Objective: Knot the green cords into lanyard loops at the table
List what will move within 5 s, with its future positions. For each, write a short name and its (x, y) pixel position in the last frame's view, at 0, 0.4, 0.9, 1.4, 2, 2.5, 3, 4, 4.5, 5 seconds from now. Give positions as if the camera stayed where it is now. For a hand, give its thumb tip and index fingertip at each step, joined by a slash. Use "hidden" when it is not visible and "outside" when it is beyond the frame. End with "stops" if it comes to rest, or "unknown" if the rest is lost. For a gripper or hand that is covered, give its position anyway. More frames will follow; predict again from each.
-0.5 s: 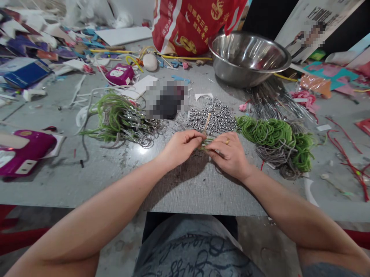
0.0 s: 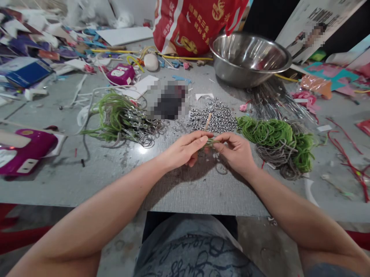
left hand: (208, 138)/(214, 139) (206, 140)/(202, 147) (208, 138)/(206, 145) (205, 136)/(201, 144) (203, 139)/(200, 144) (201, 138)/(199, 144) (203, 139)/(200, 144) (209, 141)/(211, 145) (208, 142)/(209, 146) (210, 145)/(209, 150)
right hand: (213, 144)/(213, 144) (217, 137)/(219, 139) (206, 149)/(207, 142) (214, 144)/(213, 146) (218, 141)/(218, 141) (222, 136)/(219, 133) (209, 143)/(206, 139) (212, 140)/(213, 149) (223, 133)/(215, 146) (213, 139)/(220, 152)

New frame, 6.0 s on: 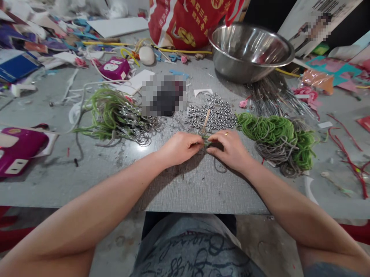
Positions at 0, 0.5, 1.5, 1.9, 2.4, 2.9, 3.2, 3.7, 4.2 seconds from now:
right hand: (205, 148)/(207, 143) (206, 149)/(207, 146) (205, 150)/(205, 146) (208, 147)/(208, 148) (208, 146)/(207, 150) (212, 146)/(211, 152) (216, 147)/(214, 148) (215, 144)/(214, 147) (228, 137)/(227, 141)

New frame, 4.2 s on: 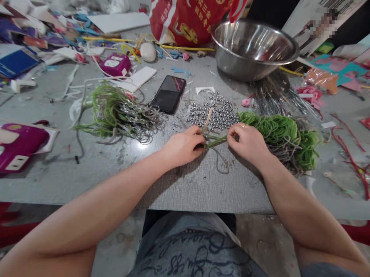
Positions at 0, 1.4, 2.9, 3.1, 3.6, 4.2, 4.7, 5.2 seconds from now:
green and grey cord lanyard: (210, 142) (203, 141) (209, 142) (208, 142) (206, 143) (201, 141) stops
left hand: (202, 149)/(202, 147) (173, 141)/(174, 147) (200, 145)/(203, 143) (198, 146)/(199, 147) (192, 149)/(195, 150) (183, 140)/(187, 141) (177, 145)/(175, 148) unknown
right hand: (230, 136)/(229, 140) (226, 144)/(224, 146) (220, 143)/(219, 143) (221, 142)/(221, 146) (224, 140)/(224, 143) (219, 144)/(219, 147) stops

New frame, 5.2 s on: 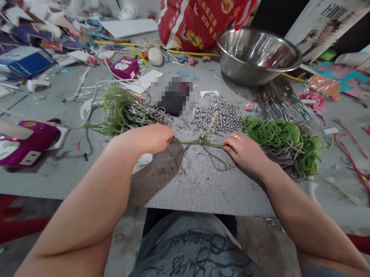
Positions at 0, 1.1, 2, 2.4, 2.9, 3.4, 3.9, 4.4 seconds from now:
green and grey cord lanyard: (202, 142) (203, 142) (204, 142) (205, 141) (210, 141) (207, 143) (210, 145) (213, 147)
right hand: (224, 146)/(223, 149) (224, 146)/(223, 149) (223, 146)/(223, 149) (230, 142)/(227, 145) (218, 148)/(213, 147) (209, 150)/(206, 146) (212, 151)/(210, 150) (219, 165)/(214, 166)

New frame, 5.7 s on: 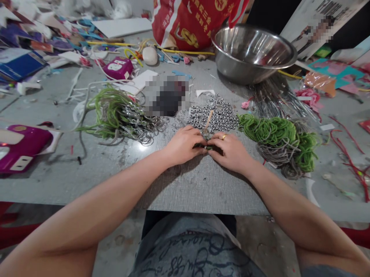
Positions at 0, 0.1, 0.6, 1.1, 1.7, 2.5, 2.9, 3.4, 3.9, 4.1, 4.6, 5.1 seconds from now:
left hand: (205, 150)/(204, 147) (205, 150)/(204, 147) (205, 149)/(204, 146) (205, 151)/(204, 147) (190, 144)/(192, 145) (168, 132)/(176, 133) (181, 161)/(173, 165) (205, 147)/(200, 153) (210, 144)/(212, 145) (210, 144)/(207, 149) (207, 140)/(208, 142) (206, 146)/(208, 149)
right hand: (208, 149)/(206, 147) (208, 150)/(207, 149) (208, 144)/(208, 146) (213, 166)/(209, 137) (211, 155)/(207, 150) (208, 156)/(207, 154) (212, 153)/(212, 154) (213, 151)/(211, 155) (212, 145)/(214, 151) (214, 140)/(215, 147) (208, 148)/(212, 148) (210, 149)/(212, 150)

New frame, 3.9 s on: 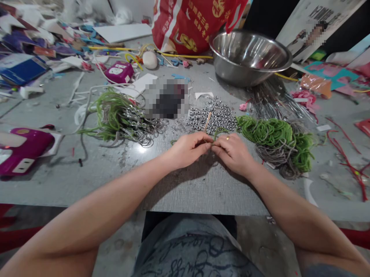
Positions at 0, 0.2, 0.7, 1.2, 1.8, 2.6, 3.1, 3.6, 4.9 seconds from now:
left hand: (209, 146)/(211, 147) (208, 146)/(206, 150) (206, 141)/(207, 144) (205, 147)/(207, 150) (204, 145)/(204, 150) (201, 148)/(206, 145) (206, 155)/(205, 140) (207, 161)/(195, 134) (198, 140)/(197, 143)
right hand: (211, 146)/(213, 152) (212, 142)/(214, 149) (207, 149)/(211, 150) (209, 150)/(211, 152) (209, 147)/(211, 148) (208, 164)/(209, 168) (209, 163)/(208, 164) (209, 155)/(215, 136) (212, 140)/(210, 143)

